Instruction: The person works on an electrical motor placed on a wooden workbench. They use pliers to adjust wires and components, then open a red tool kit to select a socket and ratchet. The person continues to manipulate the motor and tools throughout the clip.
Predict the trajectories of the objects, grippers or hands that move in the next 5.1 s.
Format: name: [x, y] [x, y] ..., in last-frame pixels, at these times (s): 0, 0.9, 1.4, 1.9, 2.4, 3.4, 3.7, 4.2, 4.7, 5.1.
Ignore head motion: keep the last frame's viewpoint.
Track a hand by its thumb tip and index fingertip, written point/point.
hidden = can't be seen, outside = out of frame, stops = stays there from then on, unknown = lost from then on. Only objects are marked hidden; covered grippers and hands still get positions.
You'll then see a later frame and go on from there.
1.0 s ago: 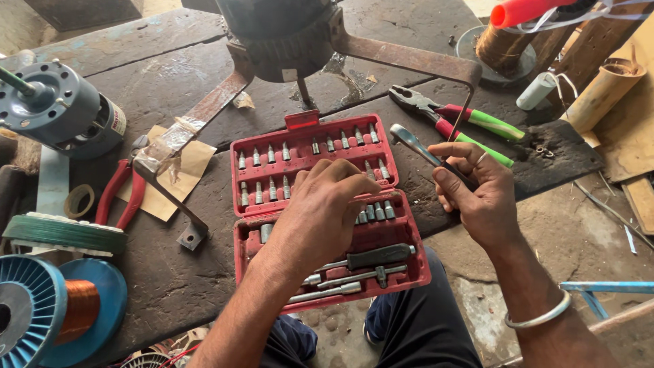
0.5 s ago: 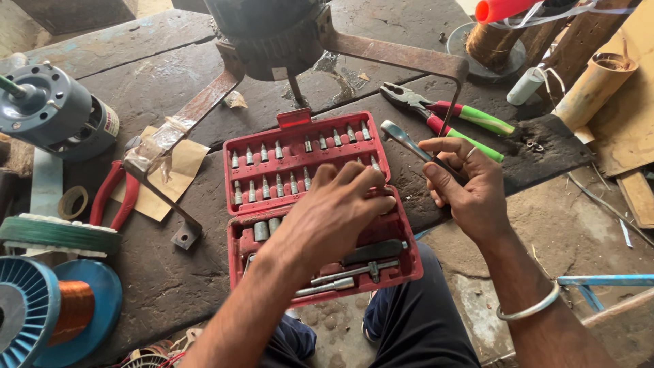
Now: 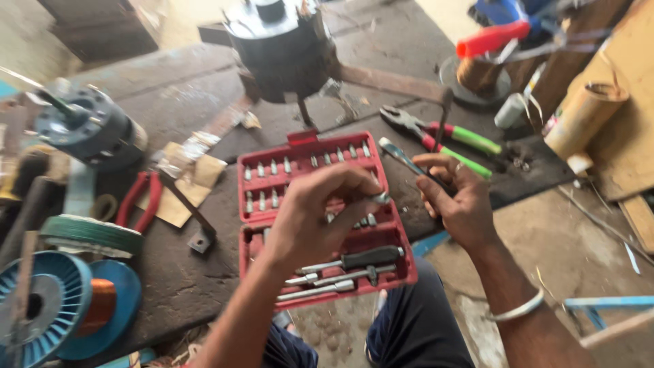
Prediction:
ratchet wrench with dark handle: [417, 169] [412, 167] [413, 167] [412, 166] [411, 167] [398, 153] [401, 153] [403, 195] [390, 247] [363, 244]
small chrome socket: [380, 197] [287, 217] [300, 260] [304, 266] [309, 270] [247, 262] [235, 256] [281, 259] hidden hidden
left hand: [372, 208]/[375, 190] [277, 238]/[272, 206] [287, 270]/[278, 244] [299, 277]/[282, 257] [322, 287]/[294, 259] [247, 262]/[230, 255] [224, 263]/[214, 248] [254, 255]/[257, 241] [343, 248]/[322, 249] [306, 238]/[320, 251]
right hand: [420, 180]/[417, 164] [415, 177]/[414, 161] [414, 178]/[412, 160] [414, 177]/[413, 161] [412, 178]/[411, 161] [403, 161]/[407, 144] [407, 160]/[406, 144] [420, 206]/[409, 187] [410, 270]/[396, 239] [381, 263]/[368, 242]

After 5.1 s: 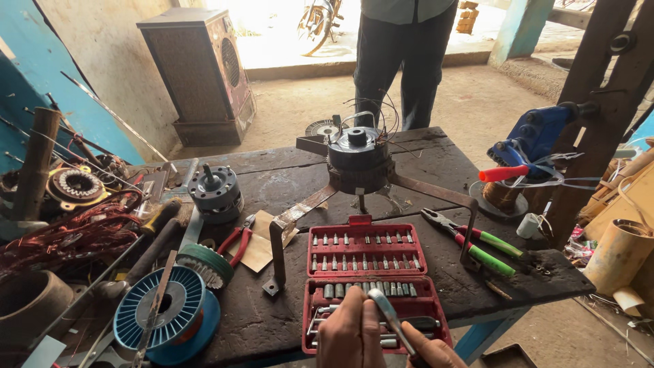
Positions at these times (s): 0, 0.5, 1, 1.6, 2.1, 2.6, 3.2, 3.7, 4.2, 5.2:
ratchet wrench with dark handle: [400, 331] [542, 321] [514, 330] [478, 352] [457, 356] outside outside [461, 347] [450, 359] outside
small chrome socket: hidden hidden [329, 320] [310, 348] [354, 345] [347, 357] [350, 354] [358, 357] outside outside
left hand: [365, 296]/[373, 312] [317, 291]/[329, 301] [326, 313]/[321, 326] [347, 323]/[345, 315] [406, 335]/[393, 303] outside/[405, 339] outside/[400, 344] outside/[379, 343] outside/[381, 346] outside/[390, 344]
right hand: [416, 355]/[405, 330] [545, 327]/[556, 313] [524, 352]/[514, 329] [514, 362]/[471, 349] outside/[452, 348] outside outside outside/[464, 320] outside/[458, 323] outside/[437, 352]

